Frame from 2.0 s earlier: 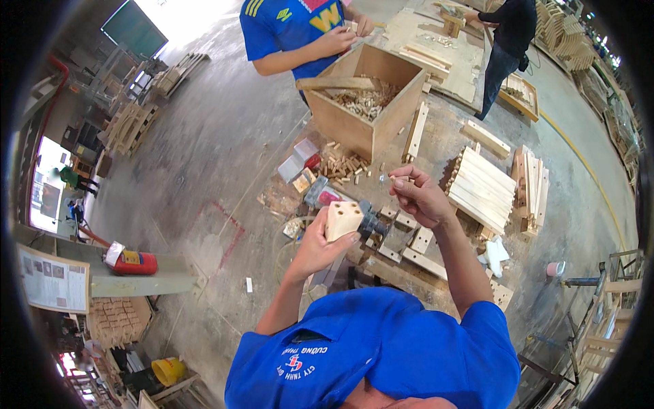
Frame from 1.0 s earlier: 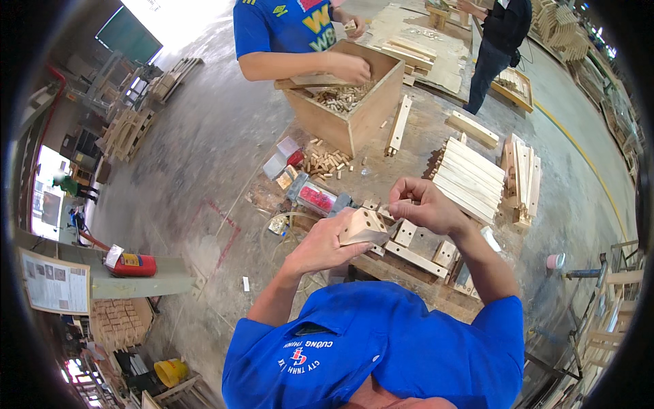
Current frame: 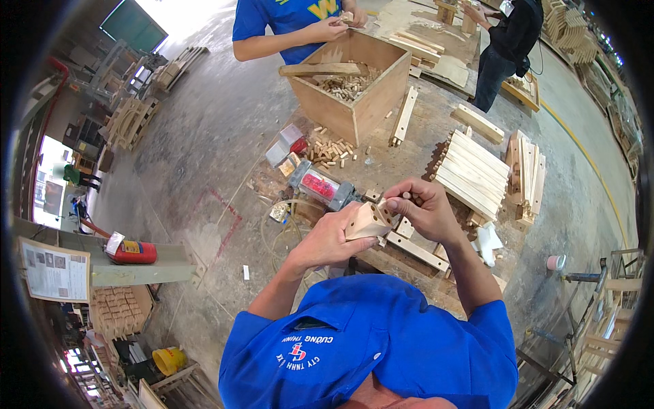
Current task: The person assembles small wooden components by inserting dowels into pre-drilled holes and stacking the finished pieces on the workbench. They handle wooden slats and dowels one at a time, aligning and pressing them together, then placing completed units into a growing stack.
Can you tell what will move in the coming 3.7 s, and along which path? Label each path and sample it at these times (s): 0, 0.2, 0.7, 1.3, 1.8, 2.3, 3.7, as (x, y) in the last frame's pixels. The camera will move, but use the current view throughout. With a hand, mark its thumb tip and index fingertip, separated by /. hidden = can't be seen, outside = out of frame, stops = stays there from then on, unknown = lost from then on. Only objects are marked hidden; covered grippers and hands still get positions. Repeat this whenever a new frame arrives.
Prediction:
pale wooden slat with drilled ends: (365, 223) (367, 223) (368, 221) (364, 217) (365, 217) (366, 216) (340, 201)
handful of wooden dowels: (405, 197) (396, 204) (414, 183) (402, 196) (385, 205) (389, 208) (412, 199)
left hand: (374, 243)/(370, 214) (374, 246)/(371, 216) (375, 241)/(371, 211) (371, 237)/(368, 207) (374, 235)/(368, 207) (377, 229)/(369, 202) (354, 216)/(340, 192)
right hand: (390, 203)/(389, 201) (387, 207)/(386, 202) (405, 186)/(402, 183) (399, 201)/(394, 197) (385, 209)/(385, 203) (387, 210)/(389, 206) (416, 188)/(411, 187)

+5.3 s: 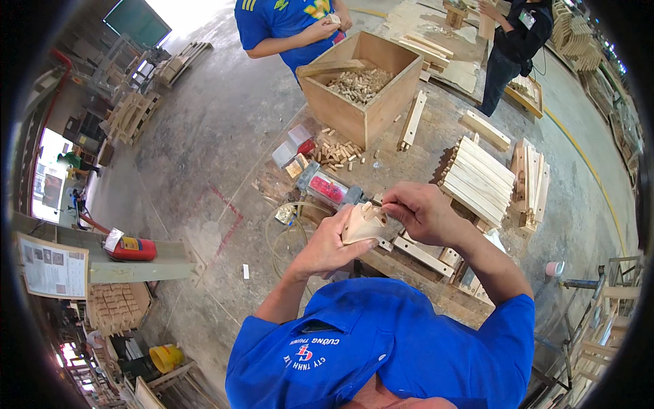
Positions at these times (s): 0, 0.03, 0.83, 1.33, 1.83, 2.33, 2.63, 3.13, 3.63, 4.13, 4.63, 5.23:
pale wooden slat with drilled ends: (362, 225) (362, 225) (365, 224) (353, 215) (350, 208) (358, 210) (359, 207) (362, 206) (363, 209) (340, 197) (318, 202) (318, 201)
handful of wooden dowels: (382, 209) (383, 209) (385, 207) (400, 203) (410, 200) (408, 199) (409, 195) (396, 192) (387, 199) (400, 209) (410, 218) (366, 213)
left hand: (374, 246)/(370, 216) (374, 246)/(370, 216) (377, 242)/(370, 213) (370, 230)/(363, 203) (364, 222)/(357, 199) (372, 224)/(363, 198) (371, 222)/(362, 196) (374, 216)/(364, 195) (377, 217)/(366, 193) (355, 192)/(343, 175) (284, 171)/(297, 174) (286, 171)/(300, 175)
right hand: (385, 211)/(387, 205) (385, 211)/(388, 205) (388, 205)/(390, 204) (402, 183)/(394, 186) (413, 193)/(403, 185) (413, 190)/(406, 195) (412, 192)/(403, 189) (394, 195)/(392, 190) (391, 199)/(396, 195) (414, 190)/(414, 192) (407, 210)/(403, 212) (371, 218)/(371, 211)

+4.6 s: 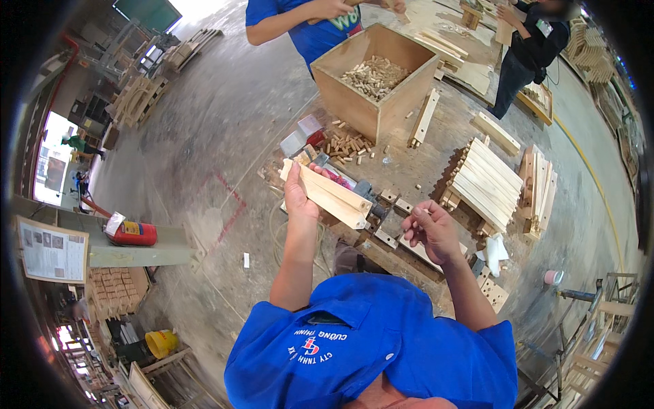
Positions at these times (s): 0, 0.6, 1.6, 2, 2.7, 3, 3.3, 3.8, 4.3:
pale wooden slat with drilled ends: (327, 194) (327, 193) (322, 189) (323, 187) (329, 188) (327, 189) (324, 186) (317, 184) (282, 187)
handful of wooden dowels: (419, 217) (377, 209) (378, 202) (378, 198) (378, 190) (374, 188) (371, 186) (361, 182) hidden
left hand: (294, 160)/(307, 164) (296, 160)/(311, 165) (288, 160)/(301, 164) (288, 159)/(301, 164) (294, 164)/(310, 166) (295, 162)/(310, 166) (293, 161)/(308, 166) (281, 159)/(296, 163) (243, 176)/(256, 175)
right hand: (417, 209)/(413, 210) (382, 214)/(382, 207) (380, 203)/(381, 202) (401, 190)/(395, 195) (379, 196)/(378, 188) (379, 194)/(378, 185) (377, 194)/(379, 186) (369, 187)/(367, 177) (369, 92)/(371, 94)

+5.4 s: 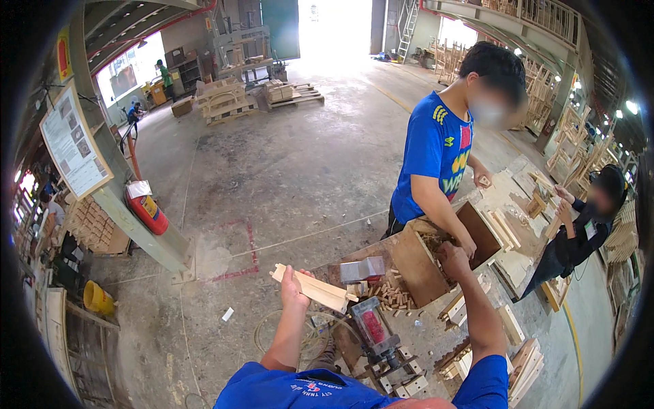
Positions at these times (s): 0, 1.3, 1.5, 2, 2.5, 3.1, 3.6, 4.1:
pale wooden slat with drilled ends: (313, 289) (360, 310) (363, 313) (367, 311) (362, 310) (364, 314) (369, 316) (371, 316)
small wooden dowel: hidden (407, 353) (408, 356) (410, 351) (405, 347) (396, 342) (413, 356) (413, 357)
left hand: (286, 263)/(294, 267) (338, 278)/(351, 286) (341, 279)/(354, 287) (344, 279)/(356, 287) (339, 278)/(351, 285) (339, 285)/(353, 291) (348, 285)/(359, 291) (349, 285)/(359, 291)
right hand: (440, 252)/(441, 249) (410, 358)/(413, 352) (410, 360)/(413, 355) (412, 357)/(415, 354) (408, 354)/(412, 349) (418, 369)/(418, 365) (413, 362)/(418, 357) (414, 361)/(418, 358)

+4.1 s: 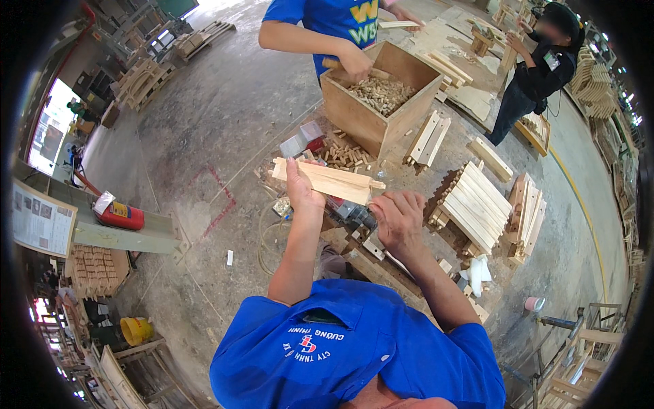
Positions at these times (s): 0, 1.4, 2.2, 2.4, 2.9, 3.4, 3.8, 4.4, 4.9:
pale wooden slat with drilled ends: (323, 180) (433, 246) (410, 255) (412, 259) (417, 263) stops
left hand: (286, 157)/(301, 159) (398, 246)/(399, 240) (284, 177)/(287, 175) (270, 177)/(271, 175) (287, 187)/(281, 186) (283, 189)/(279, 190) (285, 187)/(281, 186) stops
right hand: (375, 207)/(377, 202) (446, 272)/(453, 248) (414, 272)/(421, 250) (416, 276)/(424, 256) (401, 270)/(418, 246) (401, 271)/(419, 248) (401, 268)/(419, 246) (397, 269)/(421, 245) (397, 271)/(420, 245)

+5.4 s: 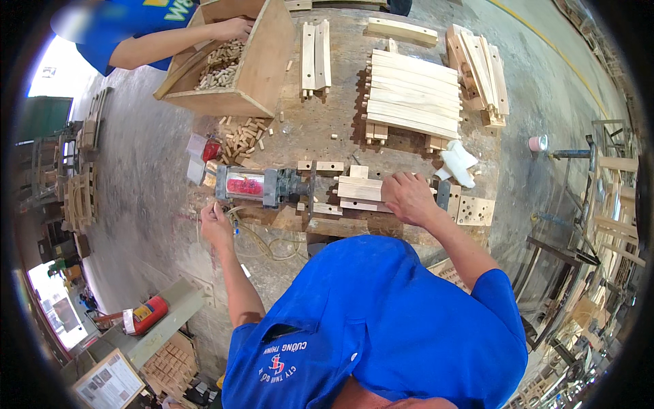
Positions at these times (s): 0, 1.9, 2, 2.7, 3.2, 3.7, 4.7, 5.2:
pale wooden slat with drilled ends: (384, 191) (409, 139) stops
white cloth: (458, 164) (458, 164) (458, 164) (474, 158) (480, 168) stops
left hand: (216, 202)/(213, 203) (389, 148)/(402, 127) (389, 147)/(403, 127) (387, 147)/(398, 126) (387, 146)/(399, 124) (361, 103)/(351, 93) (353, 113)/(340, 99) (310, 79)/(294, 72)
right hand: (388, 204)/(388, 181) (410, 156)/(414, 158) (411, 162)/(419, 162) (462, 170)/(476, 154) (438, 154)/(453, 136) (427, 147)/(450, 128) (443, 163)/(462, 144) (449, 174)/(465, 155)

